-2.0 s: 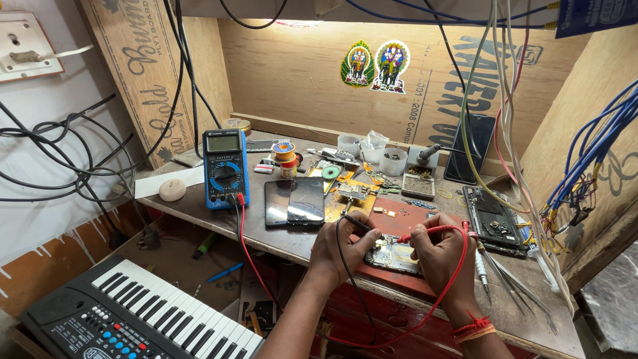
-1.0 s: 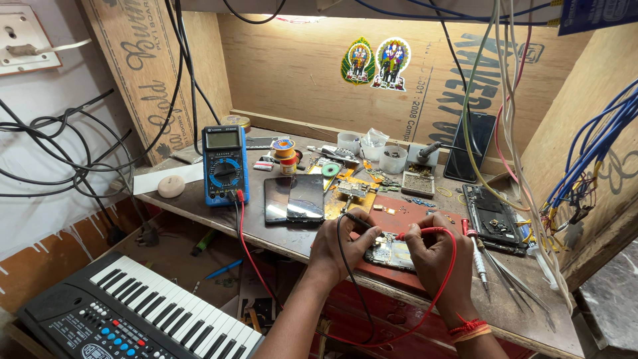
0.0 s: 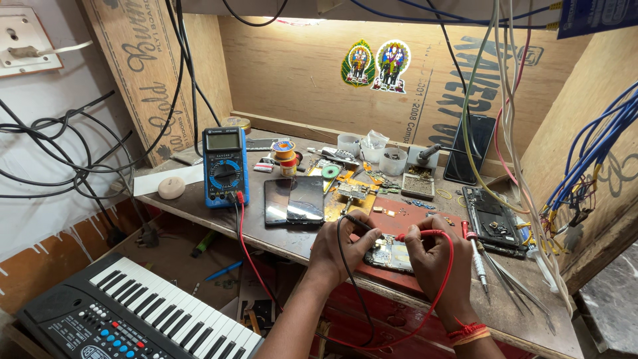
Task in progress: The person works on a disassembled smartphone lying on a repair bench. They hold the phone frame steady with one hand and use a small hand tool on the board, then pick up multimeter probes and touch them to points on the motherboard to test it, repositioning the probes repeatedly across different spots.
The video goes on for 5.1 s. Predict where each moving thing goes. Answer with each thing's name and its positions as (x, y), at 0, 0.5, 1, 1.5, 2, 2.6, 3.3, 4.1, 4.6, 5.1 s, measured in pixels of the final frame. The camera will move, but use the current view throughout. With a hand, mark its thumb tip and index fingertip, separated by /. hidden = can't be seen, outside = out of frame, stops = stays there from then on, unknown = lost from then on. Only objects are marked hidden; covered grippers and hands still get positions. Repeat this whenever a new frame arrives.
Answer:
right hand: (412, 227)/(417, 237) (409, 228)/(414, 237) (413, 227)/(416, 237) (413, 226)/(417, 237) (412, 228)/(415, 237) (414, 227)/(417, 238) (414, 228)/(416, 237) (417, 227)/(418, 236) (417, 228)/(419, 238) (426, 221)/(425, 233)

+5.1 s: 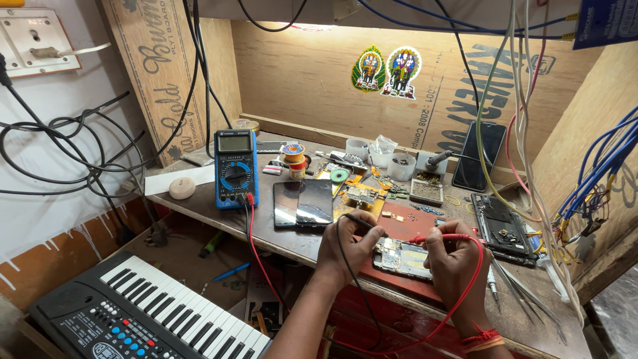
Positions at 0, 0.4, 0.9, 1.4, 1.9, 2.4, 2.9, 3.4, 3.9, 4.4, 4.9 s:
red multimeter probe: (431, 238) (425, 225) (416, 229) (416, 227) (408, 233) (408, 235) (406, 235) (406, 236) (410, 236) (410, 238) (416, 240)
left hand: (382, 228)/(374, 229) (371, 222)/(368, 224) (371, 227)/(367, 223) (367, 224)/(367, 223) (368, 225)/(366, 223) (368, 224)/(366, 223) (368, 224)/(367, 223) (368, 226)/(365, 225) (367, 224)/(366, 224) (372, 230)/(369, 231) (371, 230)/(367, 233)
right hand: (434, 227)/(433, 239) (423, 224)/(420, 224) (418, 228)/(412, 228) (416, 229)/(411, 226) (410, 234)/(404, 230) (408, 236)/(404, 234) (408, 236)/(404, 235) (408, 236)/(404, 235) (414, 234)/(409, 235) (412, 235)/(409, 238) (420, 233)/(416, 240)

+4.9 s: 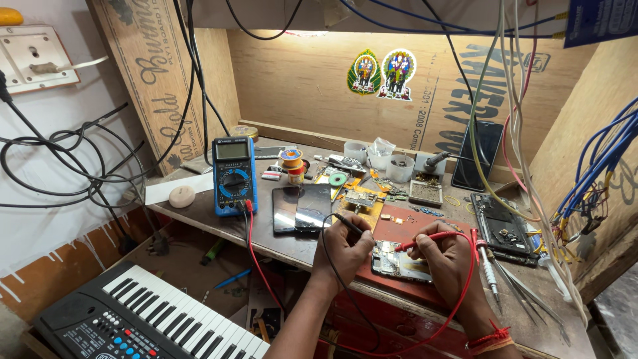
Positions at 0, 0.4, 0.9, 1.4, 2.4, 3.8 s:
black multimeter probe: (353, 227) (357, 230) (356, 230) (358, 234) (370, 241) (364, 242)
left hand: (371, 233)/(368, 237) (375, 238)/(370, 241) (374, 235)/(370, 240) (379, 238)/(373, 245) (390, 245)/(382, 249) (384, 245)/(376, 250)
right hand: (421, 235)/(417, 243) (427, 234)/(422, 246) (427, 234)/(422, 246) (432, 223)/(425, 251) (434, 222)/(427, 253) (428, 224)/(421, 251)

